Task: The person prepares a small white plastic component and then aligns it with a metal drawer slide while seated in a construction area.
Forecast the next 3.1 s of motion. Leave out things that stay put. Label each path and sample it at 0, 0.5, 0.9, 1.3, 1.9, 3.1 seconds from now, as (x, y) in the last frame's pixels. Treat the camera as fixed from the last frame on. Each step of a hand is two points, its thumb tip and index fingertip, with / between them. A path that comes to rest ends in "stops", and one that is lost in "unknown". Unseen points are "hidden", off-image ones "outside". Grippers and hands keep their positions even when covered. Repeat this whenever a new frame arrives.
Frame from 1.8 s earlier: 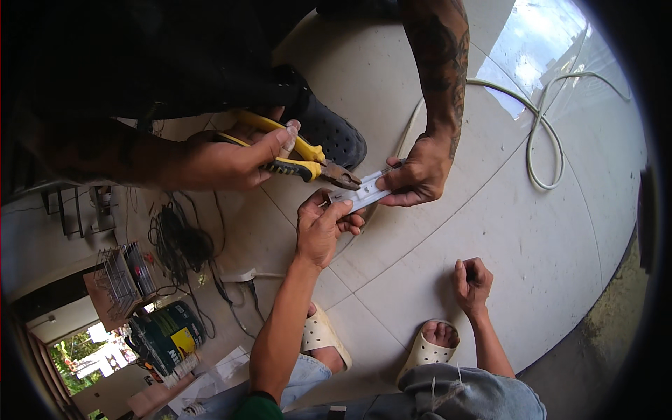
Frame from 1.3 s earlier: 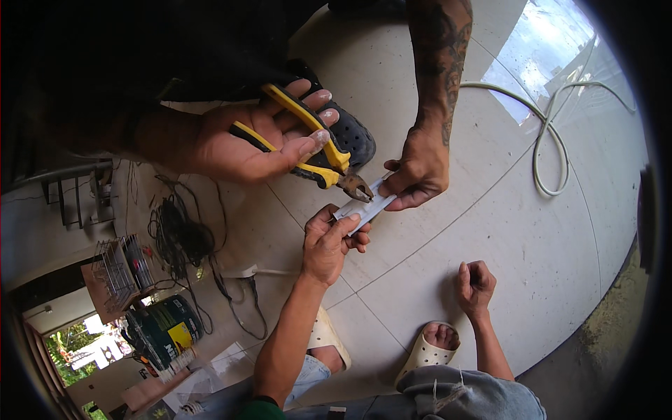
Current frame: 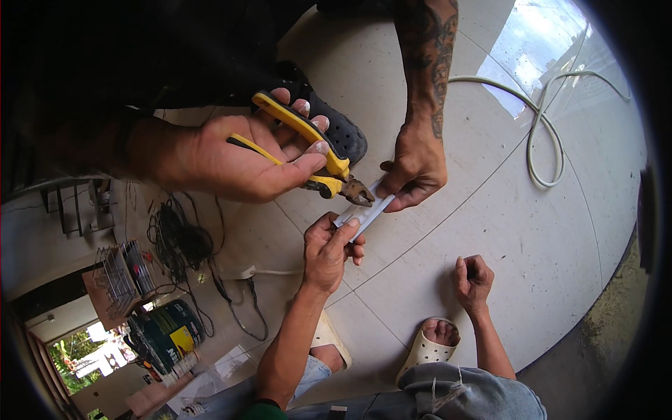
left hand: (354, 221)/(349, 228) (352, 221)/(347, 228) (349, 219)/(345, 225) (343, 218)/(338, 217) (342, 218)/(335, 211) (345, 212)/(348, 215)

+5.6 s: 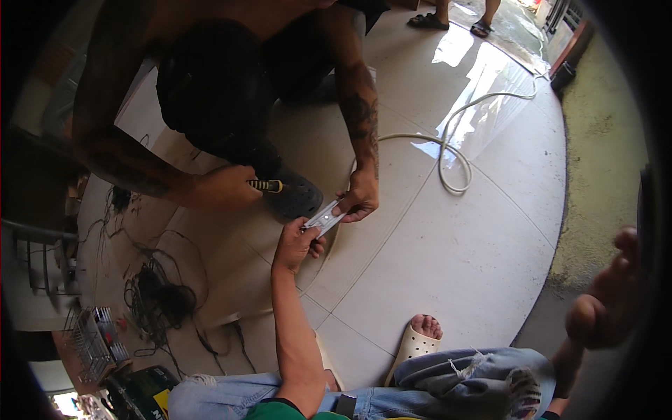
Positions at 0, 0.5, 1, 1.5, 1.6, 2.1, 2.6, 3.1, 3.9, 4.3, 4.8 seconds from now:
white plastic slide component: (324, 219) (335, 232) (350, 248) (350, 268) (354, 270) (363, 268) (360, 272) (361, 271) (389, 279) (395, 296) (397, 337)
left hand: (312, 228)/(311, 229) (341, 249)/(337, 247) (361, 270)/(354, 267) (308, 236)/(362, 249) (309, 237)/(364, 253) (318, 244)/(367, 261) (316, 248)/(365, 261) (318, 243)/(361, 255) (373, 255)/(364, 274) (383, 284)/(371, 299) (382, 329)/(371, 346)

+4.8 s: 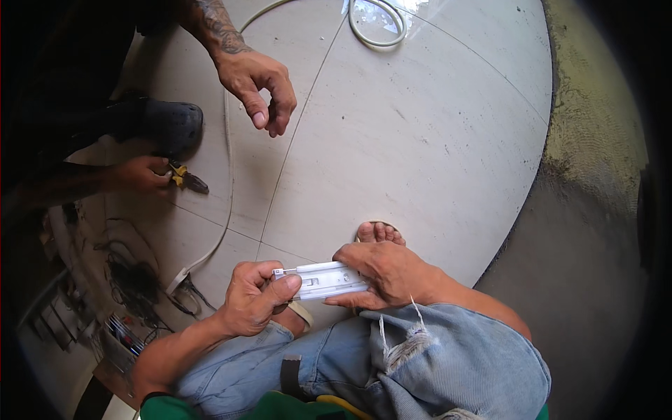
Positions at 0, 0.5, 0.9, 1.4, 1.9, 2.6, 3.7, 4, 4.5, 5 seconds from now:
white plastic slide component: (323, 280) (320, 281) (327, 300) (319, 297) (320, 289) (325, 247) (320, 188) (327, 192) (329, 177) (331, 180)
left hand: (294, 278)/(291, 298) (295, 280)/(290, 297) (314, 302)/(304, 318) (283, 305)/(277, 320) (287, 291)/(279, 311) (283, 231)/(299, 245) (296, 179)/(314, 174) (312, 181)/(326, 182) (332, 194)/(329, 188) (331, 192)/(327, 195)
right hand: (333, 304)/(347, 267) (332, 301)/(341, 264) (341, 316)/(350, 275) (345, 316)/(361, 274) (342, 310)/(360, 270) (345, 272)/(351, 236) (328, 220)/(340, 188) (347, 196)/(338, 196) (352, 193)/(341, 196) (353, 195)/(346, 204)

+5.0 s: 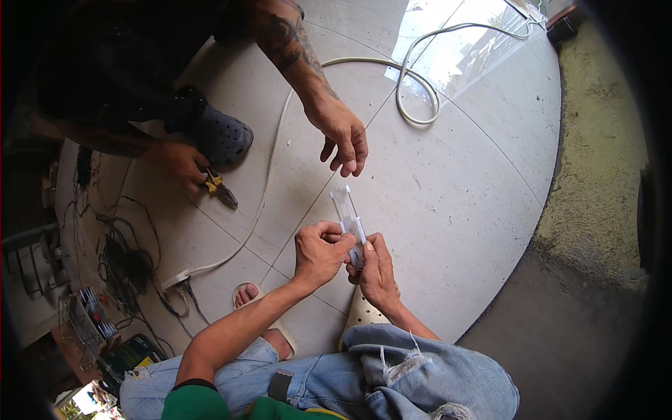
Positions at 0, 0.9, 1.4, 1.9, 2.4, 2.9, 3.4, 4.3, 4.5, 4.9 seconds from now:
white plastic slide component: (351, 226) (356, 236) (350, 242) (323, 234) (323, 235) (323, 215) (238, 155) (11, 239) hidden hidden
left hand: (350, 235)/(344, 237) (333, 231)/(341, 233) (347, 221)/(350, 228) (273, 201)/(332, 220) (275, 202)/(329, 224) (280, 194)/(322, 191) (204, 148)/(205, 152) outside outside (58, 381)/(68, 389)
right hand: (366, 242)/(358, 249) (370, 237)/(362, 245) (368, 236)/(347, 242) (338, 264)/(344, 252) (330, 271)/(342, 246) (328, 242)/(340, 213) (244, 171)/(259, 142) unknown

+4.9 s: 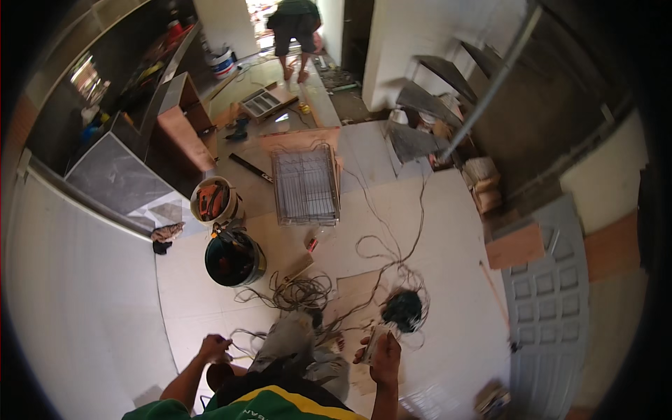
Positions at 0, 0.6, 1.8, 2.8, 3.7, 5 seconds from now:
white plastic slide component: (375, 342) (457, 192) (375, 87) (260, 72) (239, 112) (237, 121)
black metal drawer slide: (251, 168) (251, 168) (251, 168) (251, 168) (243, 175) (250, 140)
left hand: (230, 343)/(225, 346) (371, 179)/(364, 182) (352, 90)/(349, 96) (250, 133)/(250, 136) (250, 176)/(240, 177) (256, 138)/(248, 141)
right hand: (384, 333)/(372, 332) (450, 193)/(448, 197) (378, 89)/(382, 89) (257, 72)/(267, 74) (236, 109)/(236, 116) (240, 118)/(236, 119)

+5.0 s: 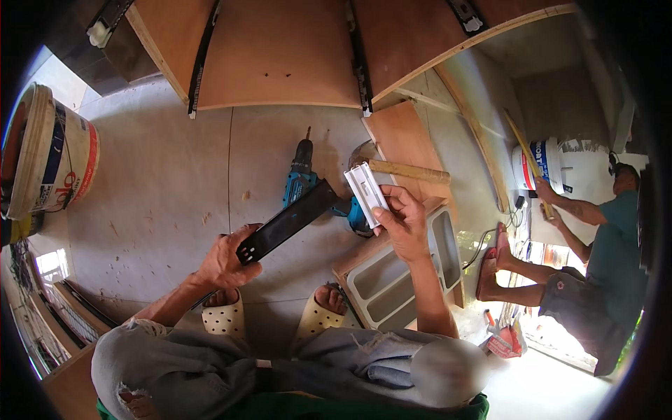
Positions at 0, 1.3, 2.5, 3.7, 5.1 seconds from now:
white plastic slide component: (368, 194) (364, 198) (366, 220) (380, 217) (361, 226)
black metal drawer slide: (273, 232) (276, 240) (275, 258) stops
left hand: (254, 265)/(261, 229) (255, 269)/(264, 233) (263, 277)/(276, 243) (265, 280)/(277, 245) (273, 278)/(272, 243)
right hand: (375, 209)/(378, 190) (379, 207)/(377, 193) (381, 205)/(374, 203) (391, 202)/(386, 201) (364, 212)/(372, 211)

